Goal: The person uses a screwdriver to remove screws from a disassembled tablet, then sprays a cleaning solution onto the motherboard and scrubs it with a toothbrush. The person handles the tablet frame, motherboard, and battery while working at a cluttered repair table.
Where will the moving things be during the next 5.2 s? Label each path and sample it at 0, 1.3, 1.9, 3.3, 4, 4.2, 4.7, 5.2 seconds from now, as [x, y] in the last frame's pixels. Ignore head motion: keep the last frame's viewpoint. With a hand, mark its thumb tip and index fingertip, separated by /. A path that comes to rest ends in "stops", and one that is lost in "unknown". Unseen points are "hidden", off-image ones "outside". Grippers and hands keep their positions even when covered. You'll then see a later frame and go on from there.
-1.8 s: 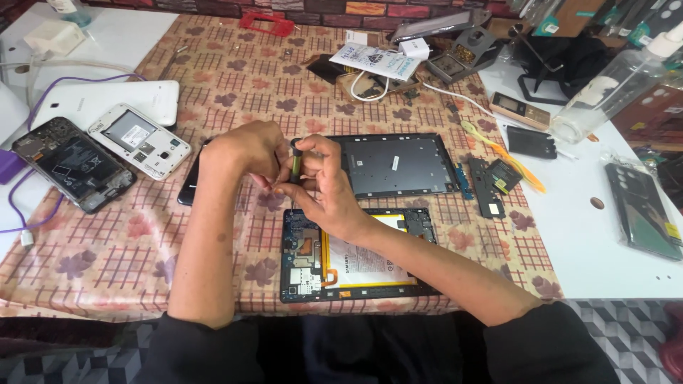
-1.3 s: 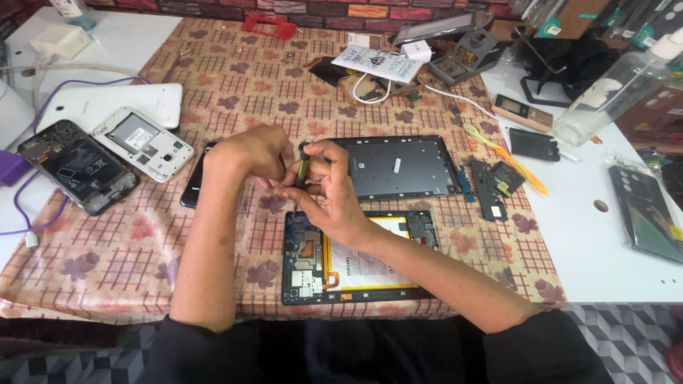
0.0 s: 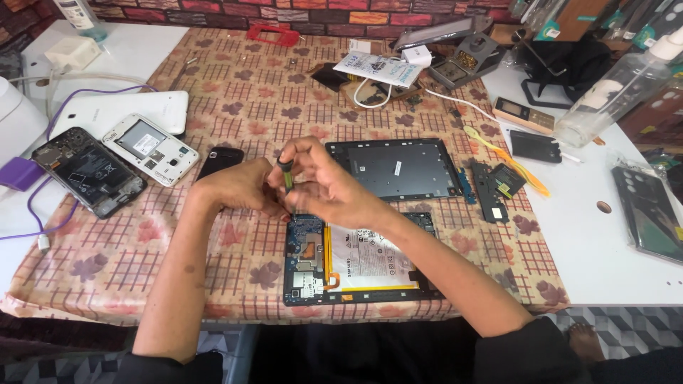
black and green precision screwdriver: [288, 183] [298, 177] [298, 182] [422, 114] [326, 194] stops
left hand: [275, 216]/[280, 206] [282, 218]/[289, 212] [287, 222]/[282, 212] [338, 184]/[342, 176] [305, 217]/[310, 207] [309, 229]/[314, 218] stops
right hand: [287, 197]/[282, 159] [300, 184]/[302, 142] [295, 199]/[303, 147] [414, 121]/[455, 71] [318, 205]/[335, 160] stops

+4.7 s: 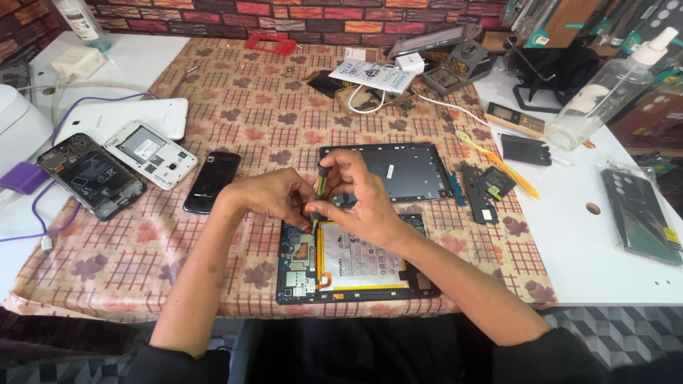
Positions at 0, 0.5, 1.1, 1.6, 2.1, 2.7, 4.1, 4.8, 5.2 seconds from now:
black and green precision screwdriver: [319, 194] [319, 194] [312, 198] [316, 195] [316, 197] [320, 196] [403, 119] [305, 204] [292, 210]
left hand: [304, 231]/[306, 220] [304, 231]/[307, 221] [304, 230]/[300, 213] [306, 231]/[300, 219] [306, 230]/[304, 221] [305, 233]/[306, 225] [375, 168]/[373, 163] [284, 238]/[291, 215] [281, 238]/[284, 217]
right hand: [310, 208]/[326, 162] [309, 206]/[325, 160] [306, 213]/[313, 170] [313, 206]/[317, 168] [316, 211]/[317, 173] [317, 204]/[324, 165] [396, 131]/[439, 79] [299, 225]/[310, 176] [286, 228]/[294, 184]

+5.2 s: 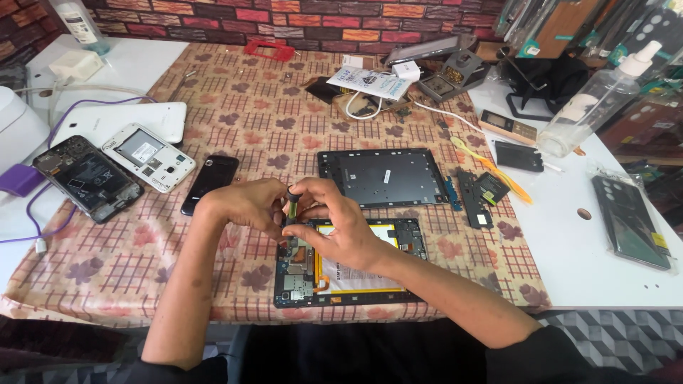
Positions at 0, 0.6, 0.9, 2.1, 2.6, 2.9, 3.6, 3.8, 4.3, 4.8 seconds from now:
black and green precision screwdriver: [291, 215] [288, 216] [295, 216] [295, 215] [297, 215] [307, 202] [349, 153] [364, 140] [364, 138] [319, 191]
left hand: [280, 243]/[282, 222] [278, 241]/[278, 227] [279, 243]/[279, 219] [280, 245]/[279, 216] [284, 246]/[284, 220] [280, 252]/[289, 241] [281, 252]/[287, 242] [282, 254]/[282, 244] [313, 206]/[308, 199] [352, 164]/[358, 164]
right hand: [285, 233]/[294, 190] [287, 234]/[290, 191] [292, 232]/[294, 195] [297, 235]/[299, 189] [295, 235]/[302, 188] [307, 217]/[317, 174] [345, 167]/[374, 119] [358, 155]/[390, 109] [361, 152]/[395, 102] [314, 208]/[332, 154]

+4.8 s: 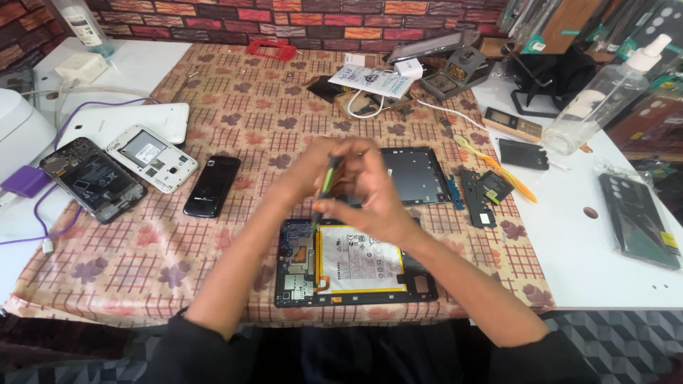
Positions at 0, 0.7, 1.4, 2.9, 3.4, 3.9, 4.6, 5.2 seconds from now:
black and green precision screwdriver: [324, 190] [290, 226] [270, 230] [285, 230] [286, 225] [287, 223] [284, 228] [287, 231]
left hand: [357, 164]/[363, 164] [288, 226]/[322, 211] [311, 204]/[315, 200] [294, 216]/[311, 200] [273, 232]/[314, 198] [275, 234]/[315, 197] [277, 232]/[313, 205] [278, 271]/[277, 249]
right hand: [319, 206]/[338, 154] [285, 246]/[292, 200] [270, 246]/[258, 213] [283, 243]/[282, 205] [292, 234]/[287, 197] [295, 232]/[289, 197] [287, 249]/[284, 204] [296, 236]/[289, 203]

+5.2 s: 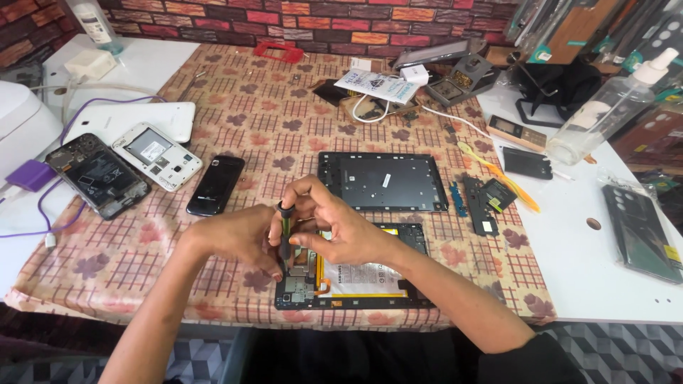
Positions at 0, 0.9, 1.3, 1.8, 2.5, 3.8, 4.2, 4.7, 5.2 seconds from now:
black and green precision screwdriver: [285, 235] [403, 109] [408, 108] [398, 117] [310, 221] [300, 217] [300, 235] [300, 245] [302, 249]
left hand: [276, 274]/[275, 252] [310, 224]/[310, 217] [340, 203]/[338, 197] [305, 331]/[345, 220] [309, 308]/[333, 226] [292, 238]/[290, 228] [290, 248]/[291, 236] [288, 250]/[293, 241] [291, 256]/[316, 238]
right hand: [294, 239]/[287, 206] [405, 118]/[440, 70] [412, 116]/[441, 71] [393, 124]/[425, 78] [307, 241]/[309, 192] [300, 230]/[303, 190] [298, 251]/[298, 207] [304, 263]/[295, 223] [302, 268]/[295, 227]

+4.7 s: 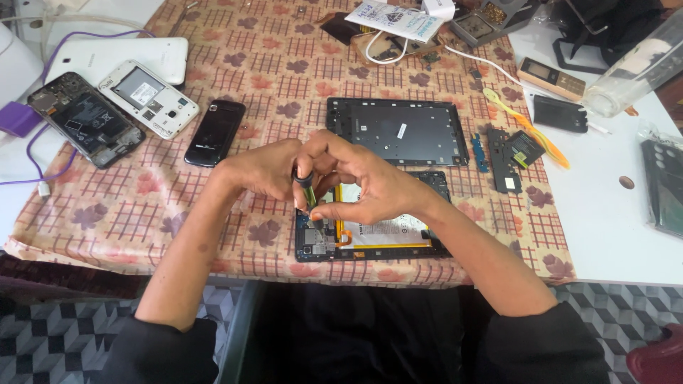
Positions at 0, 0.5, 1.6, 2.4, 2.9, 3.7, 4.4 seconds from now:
black and green precision screwdriver: [309, 199] [312, 204] [318, 214] [322, 211] [320, 209] [322, 208] [326, 200]
left hand: [296, 204]/[302, 194] [300, 210]/[327, 192] [311, 230]/[353, 195] [310, 230]/[350, 200] [313, 234]/[347, 207] [315, 237]/[330, 205] [314, 239]/[330, 208]
right hand: [314, 219]/[305, 175] [312, 224]/[305, 179] [315, 238]/[312, 190] [330, 222]/[317, 187] [326, 226]/[310, 182] [331, 228]/[325, 188] [337, 211]/[318, 167]

